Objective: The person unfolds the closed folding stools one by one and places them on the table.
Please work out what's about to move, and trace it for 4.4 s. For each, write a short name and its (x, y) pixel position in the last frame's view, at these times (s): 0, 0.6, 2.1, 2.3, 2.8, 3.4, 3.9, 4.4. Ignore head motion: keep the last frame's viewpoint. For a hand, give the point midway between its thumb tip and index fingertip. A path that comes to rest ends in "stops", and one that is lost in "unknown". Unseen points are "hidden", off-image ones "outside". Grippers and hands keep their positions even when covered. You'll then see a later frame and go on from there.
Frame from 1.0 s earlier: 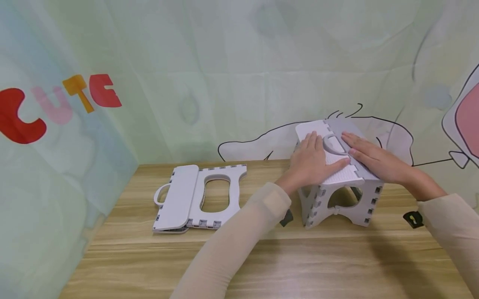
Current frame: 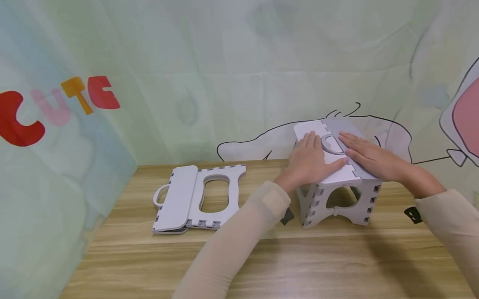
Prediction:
right hand: (331, 143) (331, 144) (300, 161) (291, 168) (269, 186) (253, 201) (240, 208) (226, 214)

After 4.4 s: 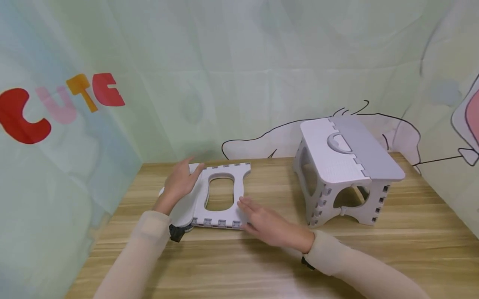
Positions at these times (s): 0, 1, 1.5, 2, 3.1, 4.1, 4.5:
white-grey folding stool: (205, 196) (205, 196) (204, 196) (204, 196) (203, 193) (207, 185) (210, 183)
left hand: (191, 160) (161, 184) (160, 185) (159, 185) (155, 177) (159, 161) (163, 154)

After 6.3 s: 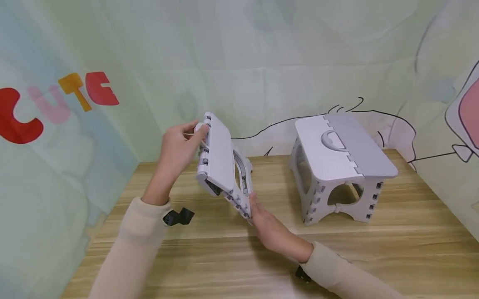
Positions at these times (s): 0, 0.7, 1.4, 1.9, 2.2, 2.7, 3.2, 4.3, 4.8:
white-grey folding stool: (227, 168) (235, 167) (242, 166) (249, 165) stops
left hand: (195, 124) (212, 118) (225, 115) (235, 114) (239, 113) (241, 113) (243, 113) (232, 120) (217, 144)
right hand: (242, 205) (245, 204) (248, 203) (249, 203) (250, 203) (249, 202) (249, 197) stops

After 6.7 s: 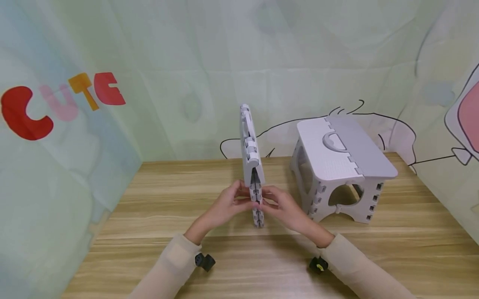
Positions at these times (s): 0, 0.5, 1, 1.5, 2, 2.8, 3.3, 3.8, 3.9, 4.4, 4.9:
white-grey folding stool: (252, 164) (254, 165) (253, 165) (251, 165) (248, 166) (244, 166) (240, 167) (238, 168) (238, 168) (235, 169) (234, 169)
left hand: (246, 195) (245, 196) (242, 197) (237, 196) (231, 195) (224, 195) (218, 195) (214, 197) (213, 196) (209, 197) (206, 197)

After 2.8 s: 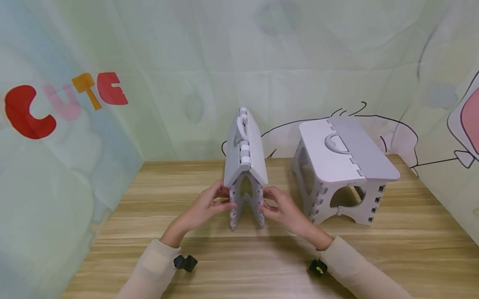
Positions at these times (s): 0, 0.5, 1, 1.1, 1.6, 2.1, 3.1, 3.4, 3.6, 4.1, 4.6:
white-grey folding stool: (245, 167) (242, 168) (239, 168) (239, 168) (237, 170) (235, 170) (231, 170) stops
left hand: (226, 195) (220, 196) (215, 197) (215, 197) (211, 197) (207, 197) (203, 194) (201, 194) (200, 195) stops

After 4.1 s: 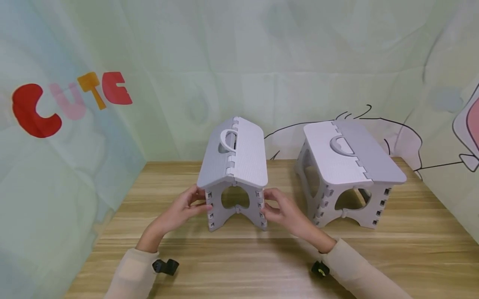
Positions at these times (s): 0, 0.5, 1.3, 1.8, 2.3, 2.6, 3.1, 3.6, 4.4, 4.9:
left hand: (204, 196) (202, 198) (190, 165) (203, 150) (213, 149) stops
right hand: (252, 203) (251, 198) (263, 161) (244, 146) (232, 144) (231, 145) (233, 145) (232, 146) (232, 149) (231, 150)

